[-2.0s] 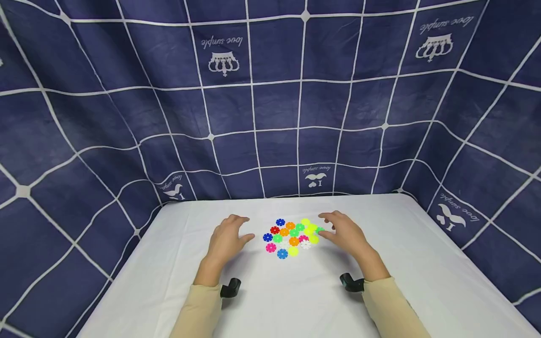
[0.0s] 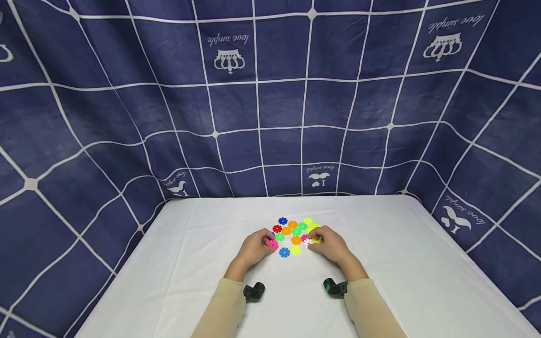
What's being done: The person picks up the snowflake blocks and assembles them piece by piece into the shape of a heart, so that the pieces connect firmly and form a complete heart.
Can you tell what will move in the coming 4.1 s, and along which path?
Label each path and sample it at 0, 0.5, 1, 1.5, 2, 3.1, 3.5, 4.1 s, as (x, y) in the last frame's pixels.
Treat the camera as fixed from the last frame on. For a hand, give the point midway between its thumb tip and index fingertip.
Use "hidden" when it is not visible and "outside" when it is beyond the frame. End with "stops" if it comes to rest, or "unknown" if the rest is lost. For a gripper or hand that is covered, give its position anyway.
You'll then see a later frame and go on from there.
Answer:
pink snowflake block: (273, 244) (273, 238) (272, 231) (273, 222) (282, 223) stops
white snowflake block: (307, 242) (308, 242) (308, 243) (304, 228) (298, 221) (293, 222) stops
left hand: (270, 248) (271, 245) (271, 234) (272, 221) (280, 222) stops
right hand: (306, 246) (307, 246) (308, 245) (302, 231) (296, 221) (291, 225) (292, 225) (290, 221)

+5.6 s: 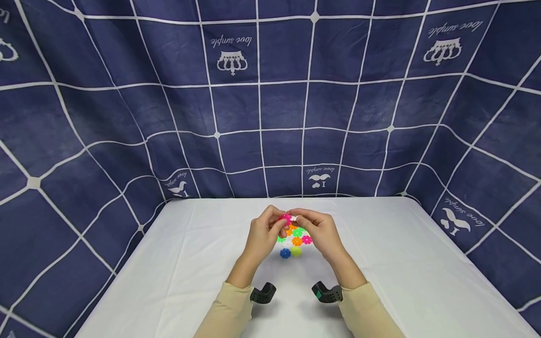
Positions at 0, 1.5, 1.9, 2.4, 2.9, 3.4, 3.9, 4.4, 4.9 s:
pink snowflake block: (307, 239) (307, 239) (307, 239) (307, 239) (307, 239) (308, 239) (310, 234) (313, 216) (309, 211)
right hand: (290, 217) (294, 212) (305, 213) (306, 232) (305, 241) (306, 243) (308, 236) (312, 216) (306, 211)

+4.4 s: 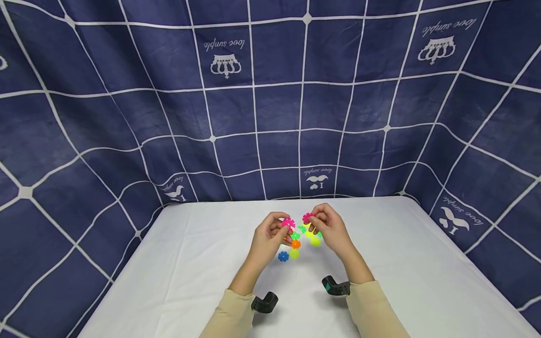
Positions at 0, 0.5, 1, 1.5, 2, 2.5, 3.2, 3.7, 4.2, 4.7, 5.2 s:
pink snowflake block: (308, 219) (303, 215) (297, 218) (296, 221) (295, 223) (296, 222) (283, 224) (280, 223) stops
right hand: (308, 218) (302, 213) (295, 217) (295, 218) (294, 221) (293, 220) (311, 215) (321, 230) (322, 235) (322, 239) (324, 230)

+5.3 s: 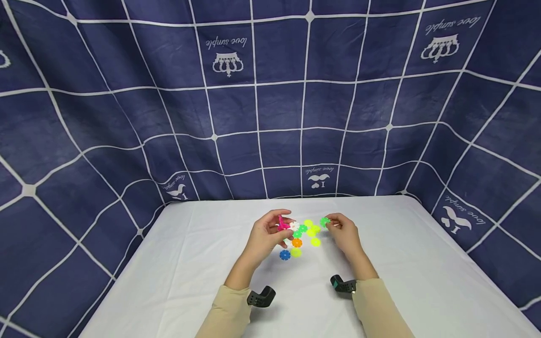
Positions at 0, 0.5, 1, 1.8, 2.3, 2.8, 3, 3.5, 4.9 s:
green snowflake block: (325, 222) (318, 210) (302, 215) (298, 215) (298, 215) (297, 215) (297, 218) (291, 215) (289, 215)
right hand: (326, 223) (319, 210) (299, 214) (294, 215) (294, 215) (293, 214) (295, 213) (302, 210) (316, 244)

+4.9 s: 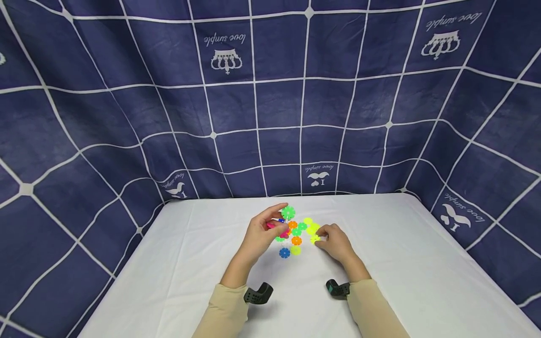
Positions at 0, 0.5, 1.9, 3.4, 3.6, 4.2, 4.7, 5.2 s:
yellow snowflake block: (315, 239) (314, 231) (300, 214) (296, 220) (295, 221) (293, 220) (296, 216) (289, 213)
right hand: (315, 242) (314, 236) (298, 216) (293, 221) (293, 222) (292, 222) (294, 217) (298, 219)

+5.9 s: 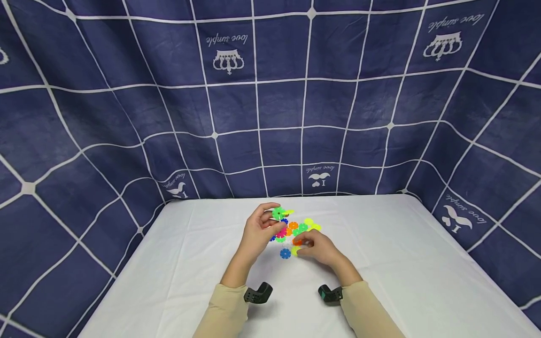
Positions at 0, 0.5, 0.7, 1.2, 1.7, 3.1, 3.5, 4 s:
yellow snowflake block: (296, 251) (297, 252) (298, 253) (299, 252) (301, 236) (304, 217) (297, 217) (298, 217)
right hand: (293, 251) (294, 255) (294, 256) (296, 254) (297, 238) (299, 217) stops

